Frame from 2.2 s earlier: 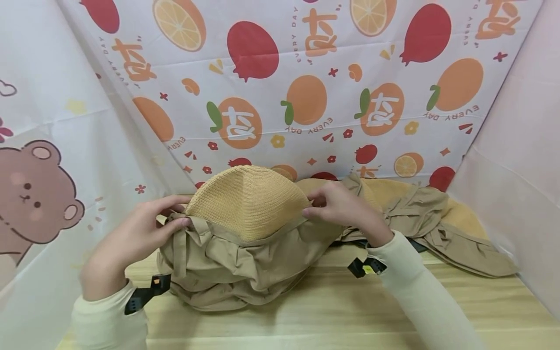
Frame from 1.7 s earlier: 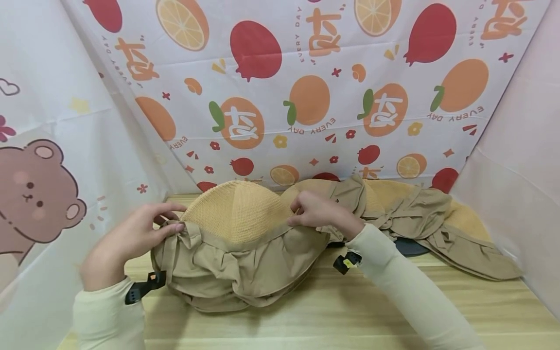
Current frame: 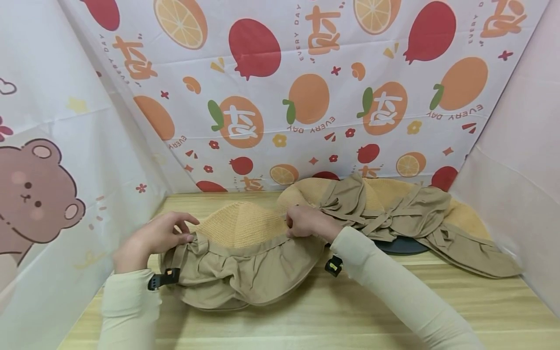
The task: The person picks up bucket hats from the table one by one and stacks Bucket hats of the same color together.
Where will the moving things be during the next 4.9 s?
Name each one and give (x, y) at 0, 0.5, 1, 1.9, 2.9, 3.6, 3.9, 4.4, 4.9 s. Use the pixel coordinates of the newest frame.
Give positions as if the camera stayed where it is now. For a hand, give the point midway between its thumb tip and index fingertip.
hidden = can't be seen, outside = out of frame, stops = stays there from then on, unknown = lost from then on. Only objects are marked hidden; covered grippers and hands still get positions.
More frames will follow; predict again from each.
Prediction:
khaki bucket hat with straw crown: (241, 252) (239, 250) (240, 250) (243, 251) (251, 254) stops
left hand: (180, 233) (178, 230) (177, 232) (196, 230) (232, 242) unknown
right hand: (275, 235) (270, 228) (274, 228) (269, 229) (251, 252) (253, 251) (254, 250) (263, 240) (277, 229)

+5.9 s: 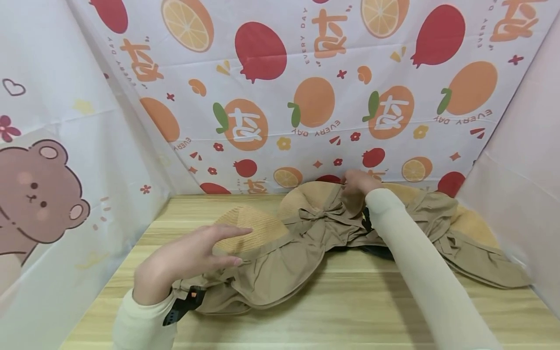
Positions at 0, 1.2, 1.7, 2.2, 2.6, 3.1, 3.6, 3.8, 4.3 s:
khaki bucket hat with straw crown and bow: (326, 214) (332, 212) (332, 213) (335, 213) (340, 207) (345, 203) (341, 197) (343, 176) (325, 177)
right hand: (327, 189) (328, 181) (332, 192) (339, 191) (349, 181) (354, 169) (352, 153) (360, 140) (357, 142)

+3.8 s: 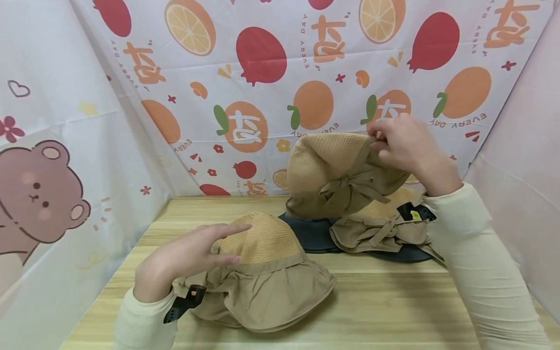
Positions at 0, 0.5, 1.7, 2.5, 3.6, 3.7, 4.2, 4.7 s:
khaki bucket hat with straw crown and bow: (341, 177) (324, 178) (285, 200) (269, 212) (250, 229) (251, 230) (250, 249) (252, 256)
left hand: (231, 244) (228, 224) (218, 225) (187, 220) (166, 207) (166, 206) (173, 213) (180, 225)
right hand: (358, 142) (356, 144) (333, 163) (319, 199) (301, 233) (302, 234) (301, 251) (294, 258)

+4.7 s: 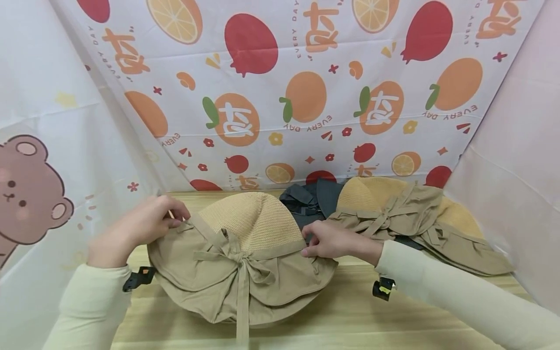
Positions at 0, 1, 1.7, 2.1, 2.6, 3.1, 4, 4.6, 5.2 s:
khaki bucket hat with straw crown and bow: (245, 253) (247, 256) (255, 261) (255, 261) (254, 253) (254, 249) stops
left hand: (169, 223) (195, 246) (209, 255) (209, 258) (210, 253) (210, 248) (231, 247) (235, 256) (236, 257)
right hand: (288, 253) (274, 265) (271, 270) (269, 278) (268, 264) (270, 258) (358, 193) unknown

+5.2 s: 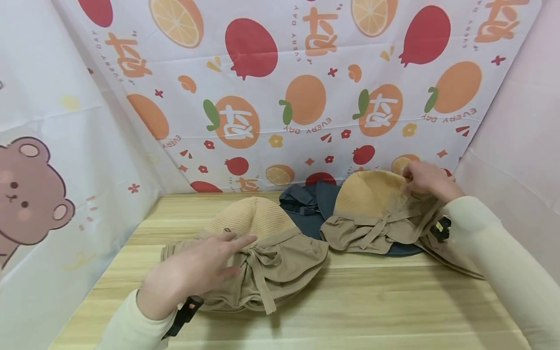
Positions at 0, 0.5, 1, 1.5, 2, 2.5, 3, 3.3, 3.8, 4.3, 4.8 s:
khaki bucket hat with straw crown and bow: (378, 212) (380, 204) (392, 185) (350, 202) (325, 208) (301, 219) (281, 223) (270, 223) (254, 228) (248, 237) (249, 239)
left hand: (235, 258) (239, 256) (251, 246) (262, 227) (250, 222) (231, 225) (207, 222) (198, 215) (183, 215) (176, 228) (172, 238)
right hand: (393, 187) (396, 175) (420, 159) (392, 174) (373, 185) (344, 196) (322, 199) (310, 201) (292, 206) (282, 215) (282, 214)

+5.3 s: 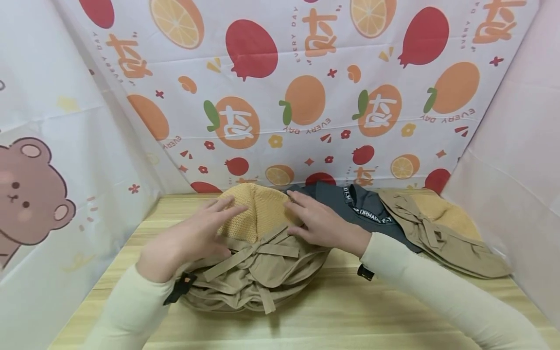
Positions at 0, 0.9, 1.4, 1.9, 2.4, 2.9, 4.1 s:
left hand: (221, 232) (222, 247) (221, 244) (215, 243) (222, 243) (222, 243) (224, 237)
right hand: (270, 219) (268, 236) (274, 232) (288, 234) (291, 239) (290, 241) (338, 212)

